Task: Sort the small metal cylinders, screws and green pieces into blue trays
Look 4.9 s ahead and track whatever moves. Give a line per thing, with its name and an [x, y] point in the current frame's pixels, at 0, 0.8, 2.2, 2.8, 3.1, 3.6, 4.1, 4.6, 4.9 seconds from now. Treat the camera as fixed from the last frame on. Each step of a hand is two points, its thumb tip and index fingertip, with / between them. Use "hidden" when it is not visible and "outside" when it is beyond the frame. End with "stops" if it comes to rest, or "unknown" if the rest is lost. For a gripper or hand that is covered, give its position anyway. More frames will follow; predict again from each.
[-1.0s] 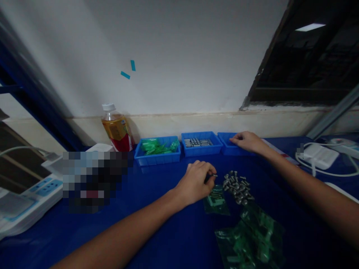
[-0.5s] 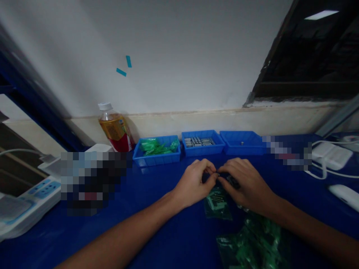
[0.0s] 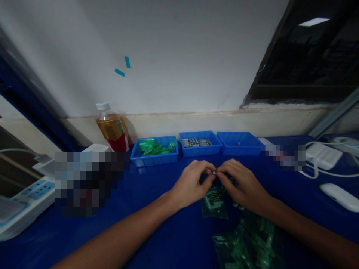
small green plastic bag of pieces: [214, 203] [216, 205] [227, 170] [151, 124] [146, 129] [145, 134] [150, 143] hidden hidden
small metal screw: [214, 173] [233, 137] hidden hidden hidden hidden hidden hidden hidden
left hand: [214, 176]/[216, 172] [228, 197]/[220, 189] [222, 165]/[224, 179] [147, 124]/[149, 118] [140, 127]/[144, 123] [137, 130]/[142, 127] [144, 141]/[149, 139] [199, 167]/[201, 165] [213, 184]/[214, 179]
right hand: [219, 174]/[218, 178] [233, 139]/[237, 144] [237, 176]/[226, 170] [232, 180]/[224, 174] [228, 181]/[221, 176] [226, 182]/[219, 178] [236, 164]/[233, 164] [226, 172]/[226, 176] [218, 178]/[219, 183]

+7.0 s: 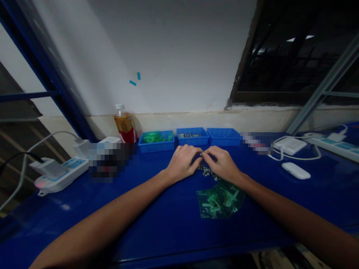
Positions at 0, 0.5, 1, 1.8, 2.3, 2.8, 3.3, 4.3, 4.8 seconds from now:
left hand: [201, 158]/[202, 152] [199, 155]/[199, 156] [199, 168]/[202, 167] [198, 153]/[195, 149] [198, 156]/[200, 153] [197, 154]/[198, 163] [198, 170]/[206, 168] [195, 161]/[199, 161] [198, 156]/[197, 158]
right hand: [203, 153]/[203, 159] [202, 154]/[200, 153] [217, 132]/[221, 136] [199, 158]/[197, 159] [201, 151]/[202, 157] [200, 159]/[196, 158] [217, 133]/[221, 135] [203, 161]/[202, 160] [201, 160]/[200, 157]

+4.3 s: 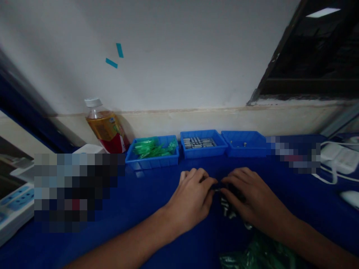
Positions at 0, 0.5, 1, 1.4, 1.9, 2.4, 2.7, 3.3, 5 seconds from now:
small metal screw: [218, 185] [220, 184] [225, 184] [228, 188] [236, 170] hidden hidden hidden hidden
small metal screw: hidden hidden hidden hidden hidden [225, 203] [223, 198] [225, 191] [233, 140]
left hand: [212, 191]/[218, 188] [219, 187]/[217, 189] [220, 195]/[223, 189] [223, 199]/[228, 193] [229, 203]/[225, 197] [224, 207]/[223, 200] [221, 199]/[221, 197] [221, 189]/[221, 176] unknown
right hand: [224, 190]/[222, 187] [224, 193]/[222, 188] [223, 189]/[223, 200] [228, 192]/[227, 197] [241, 172]/[238, 173] [236, 139]/[240, 143] [234, 134]/[239, 141] [223, 195]/[216, 191] [235, 144]/[235, 145]

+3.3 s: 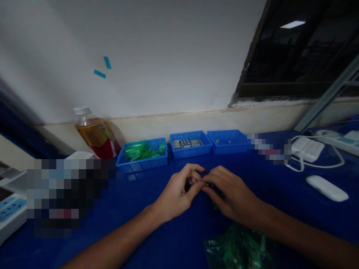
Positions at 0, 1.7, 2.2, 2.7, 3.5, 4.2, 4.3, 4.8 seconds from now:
small metal screw: [206, 184] [218, 140] hidden hidden hidden hidden hidden hidden
small metal screw: hidden hidden hidden [214, 203] [206, 183] [206, 189] [206, 186] [209, 184]
right hand: [205, 188]/[199, 185] [220, 143]/[220, 143] [218, 137]/[224, 141] [211, 184]/[206, 181] [212, 186]/[209, 182] [209, 191]/[207, 193] [210, 189]/[209, 193] [212, 189]/[208, 187]

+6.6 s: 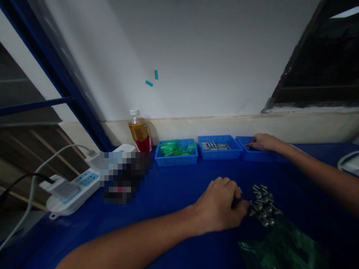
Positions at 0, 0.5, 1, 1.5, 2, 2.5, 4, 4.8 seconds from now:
left hand: [247, 204]/[239, 201] [242, 186]/[236, 196] [253, 211]/[254, 194] [237, 200]/[248, 186] [239, 198]/[243, 194] [234, 180]/[230, 175] [247, 212]/[247, 207] [235, 199]/[247, 204]
right hand: [246, 143]/[254, 148] [246, 197]/[241, 192] [255, 144]/[256, 148] [252, 145]/[257, 146] [250, 139]/[253, 144] [238, 188]/[235, 187] [251, 141]/[259, 145] [241, 179]/[238, 181]

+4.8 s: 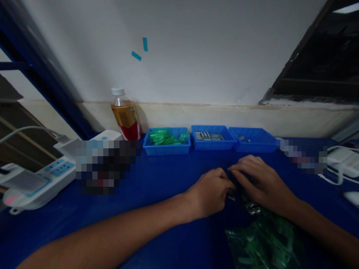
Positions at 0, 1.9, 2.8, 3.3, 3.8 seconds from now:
small metal screw: [231, 190] [233, 178] [237, 183] [237, 185] [237, 182]
left hand: [226, 190]/[237, 195] [232, 182]/[231, 180] [234, 185]/[235, 186] [233, 183]/[234, 190] [234, 190]/[237, 182]

